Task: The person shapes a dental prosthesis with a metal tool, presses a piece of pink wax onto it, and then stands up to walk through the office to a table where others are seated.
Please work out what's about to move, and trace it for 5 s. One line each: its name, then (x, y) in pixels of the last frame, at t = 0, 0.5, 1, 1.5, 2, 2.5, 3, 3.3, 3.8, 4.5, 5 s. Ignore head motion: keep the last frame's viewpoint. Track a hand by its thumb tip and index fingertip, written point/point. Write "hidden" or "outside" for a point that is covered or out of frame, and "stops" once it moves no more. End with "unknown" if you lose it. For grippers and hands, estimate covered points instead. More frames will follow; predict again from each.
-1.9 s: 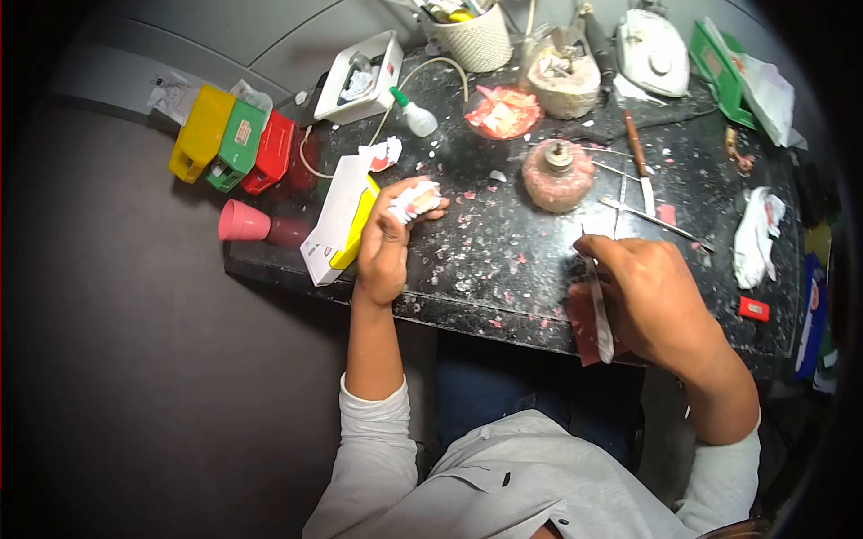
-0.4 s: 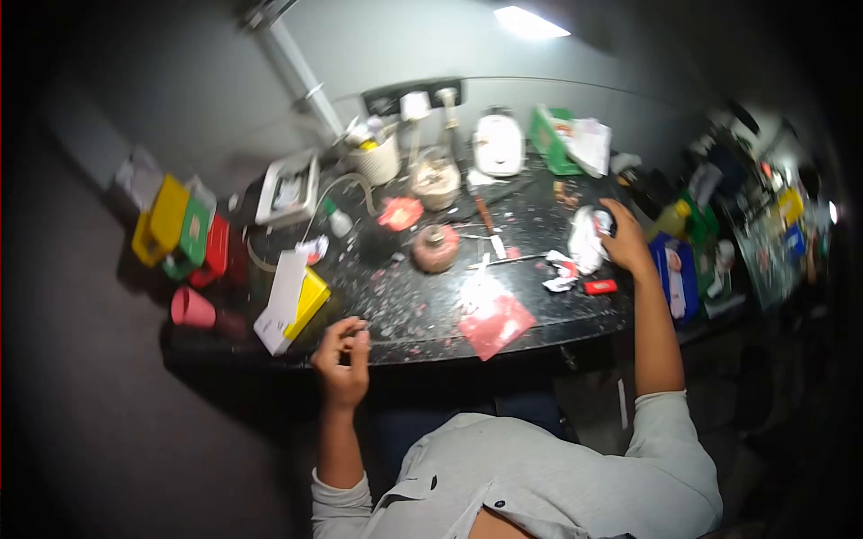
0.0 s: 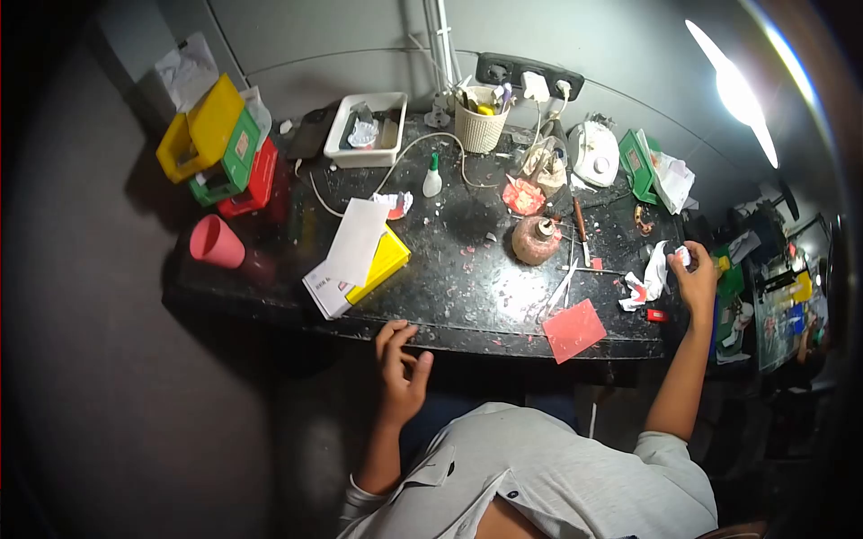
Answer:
white dental cast with pink wax plate: (682, 255) (629, 265) stops
white plaster dental cast with wax: (394, 205) (394, 205) (399, 218) (612, 289) (622, 284) stops
left hand: (426, 350)/(411, 325) (420, 207)/(408, 181) (425, 234)/(415, 206) (622, 307)/(643, 278) (522, 308)/(519, 303) (466, 324)/(459, 339) (472, 320)/(463, 332) (471, 317)/(463, 329) stops
right hand: (669, 258)/(681, 243) (721, 316)/(741, 303) (689, 395)/(699, 391) (713, 381)/(724, 373) (689, 389)/(697, 381) (573, 292)/(583, 280) (575, 305)/(578, 293) (569, 311)/(568, 305) (572, 312)/(570, 306) (560, 319)/(561, 309) (592, 278)/(597, 275)

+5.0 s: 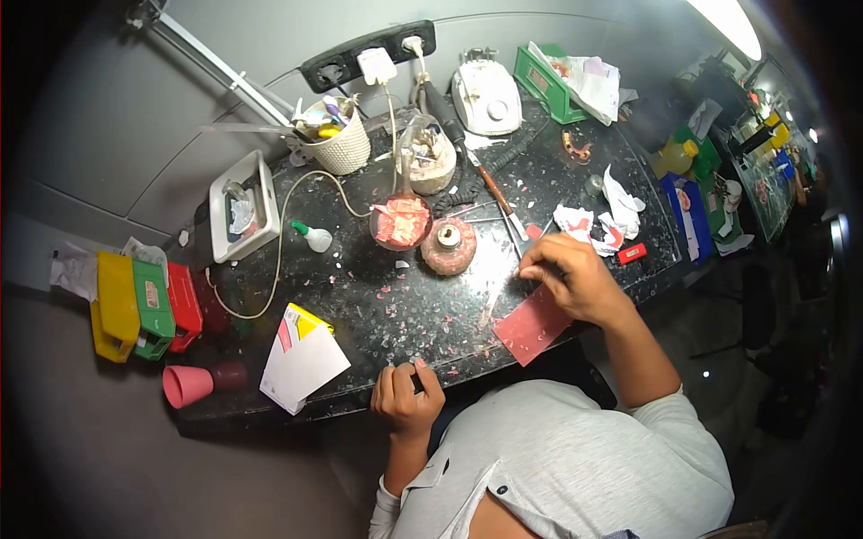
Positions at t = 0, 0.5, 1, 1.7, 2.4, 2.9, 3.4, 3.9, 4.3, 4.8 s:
small pink wax scrap: (533, 232) (533, 232) (531, 233) (493, 145) hidden hidden hidden hidden hidden hidden
left hand: (413, 356)/(413, 371) (413, 357)/(412, 370) (414, 354)/(415, 372) (413, 356)/(413, 372) (414, 354)/(414, 370) (412, 357)/(411, 371) (416, 355)/(414, 372) (420, 352)/(418, 361) (387, 298)/(379, 282) (382, 294)/(382, 290)
right hand: (527, 269)/(532, 265) (484, 187)/(474, 156) (537, 229)/(541, 216) (503, 154)/(496, 137) (571, 249)/(571, 232) (574, 233)/(576, 229) (488, 206)/(476, 156) (563, 343)/(547, 295) (555, 346)/(540, 295) (556, 348)/(545, 298)

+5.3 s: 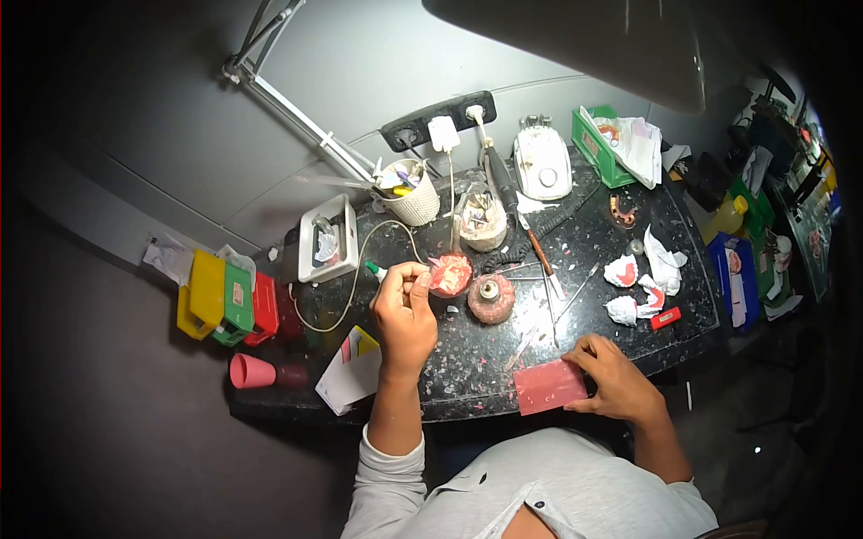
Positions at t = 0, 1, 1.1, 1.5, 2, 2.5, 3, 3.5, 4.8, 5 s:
pink wax sheet: (550, 385) (528, 346) stops
small glass burner cap: (635, 247) (635, 247) (635, 247) hidden hidden hidden hidden hidden (494, 277) hidden
left hand: (422, 271)/(424, 270) (427, 372)/(421, 357) (425, 375)/(424, 364) (432, 375)/(429, 373) (426, 428)/(419, 411) (292, 477)/(295, 469) (302, 460)/(307, 454) (305, 420)/(310, 413) (307, 476)/(312, 470) (287, 492)/(295, 487)
right hand: (572, 404)/(568, 357) (570, 337)/(585, 289) (595, 305)/(607, 270) (577, 311)/(582, 291) (471, 390)/(465, 348) (561, 321)/(574, 301) (572, 331)/(582, 315) (618, 239)/(625, 230) (485, 286)/(487, 271) (491, 286)/(498, 264)

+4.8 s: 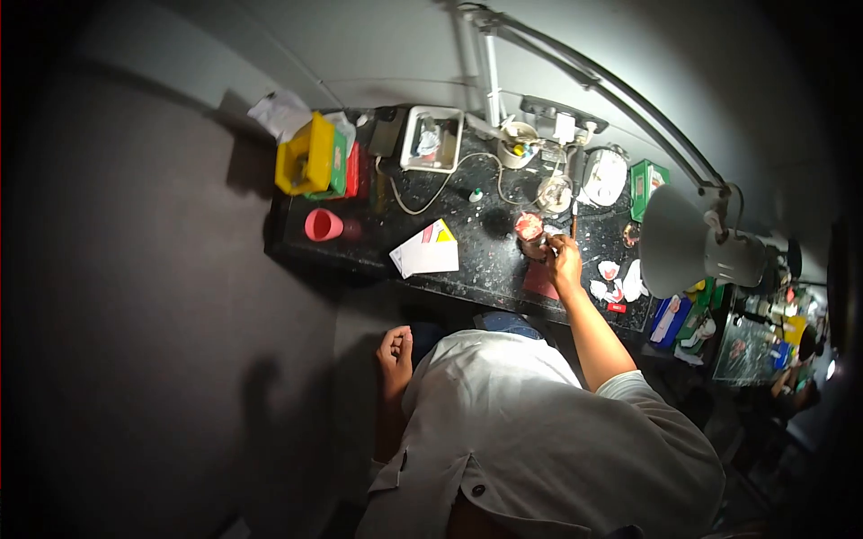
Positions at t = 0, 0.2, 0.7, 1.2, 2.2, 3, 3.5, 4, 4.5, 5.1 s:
left hand: (409, 330)/(408, 325) (382, 340)/(383, 335) (284, 376)/(288, 372) (270, 439)/(275, 435) outside outside outside outside outside outside
right hand: (544, 242)/(548, 233) (545, 242)/(554, 232) (471, 267)/(469, 255) (332, 299)/(336, 294) outside outside outside outside outside (301, 528)/(295, 521)

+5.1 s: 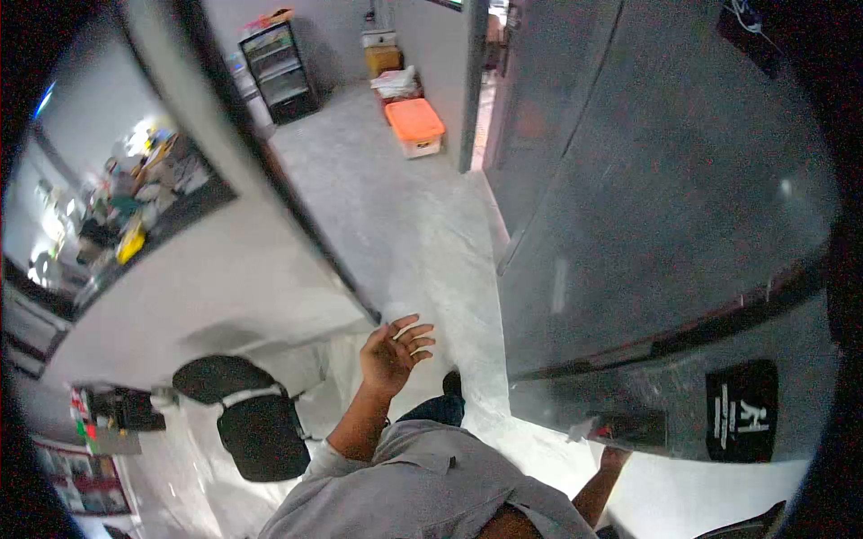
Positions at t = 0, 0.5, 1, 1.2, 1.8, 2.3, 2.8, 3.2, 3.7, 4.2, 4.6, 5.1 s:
dark grey door: (667, 256) (634, 207) (627, 202) hidden hidden hidden hidden hidden hidden hidden hidden hidden
left hand: (390, 313)/(423, 306) (496, 156)/(518, 164) (409, 121)/(429, 122) (360, 100)/(380, 96) (238, 184)/(245, 176) (182, 182)/(186, 181) (156, 174)/(161, 169) (146, 154)/(153, 149) (135, 166)/(140, 165) (123, 165)/(130, 162) (114, 175)/(121, 170) (110, 184)/(116, 180)
right hand: (629, 422)/(632, 411) (595, 360)/(594, 360) (539, 232)/(536, 235) (511, 204)/(508, 208) (311, 97)/(303, 114) (202, 106)/(193, 126) (201, 110)/(195, 127) (201, 105)/(193, 119) (160, 119)/(154, 134) (150, 122)/(144, 141) unknown

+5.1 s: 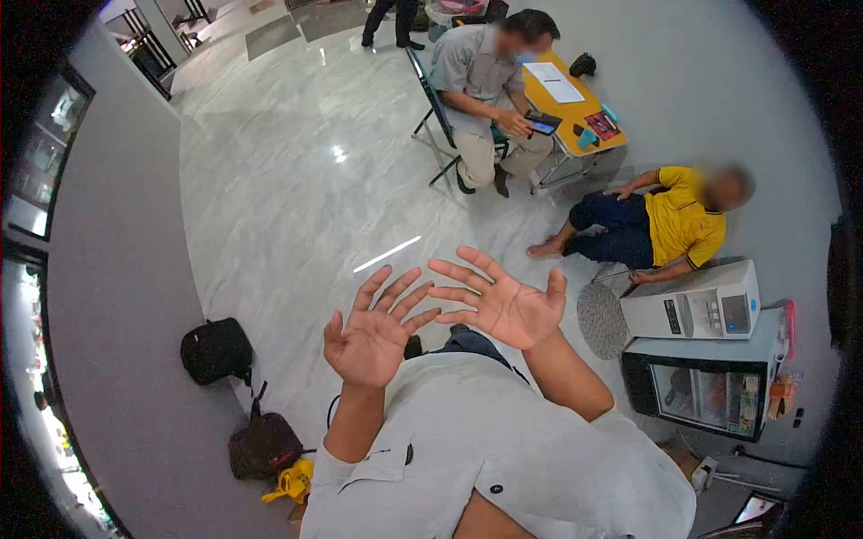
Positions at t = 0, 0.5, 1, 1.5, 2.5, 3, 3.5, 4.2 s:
left hand: (334, 309)/(389, 261) (390, 279)/(444, 237) (417, 275)/(461, 238) (439, 280)/(475, 242) (391, 350)/(404, 298) (411, 387)/(415, 341) (425, 367)/(432, 318) (421, 359)/(430, 310)
right hand: (565, 261)/(458, 244) (608, 232)/(512, 213) (622, 229)/(531, 211) (622, 233)/(542, 220) (463, 318)/(439, 323) (461, 372)/(467, 374) (545, 276)/(484, 317) (550, 276)/(489, 312)

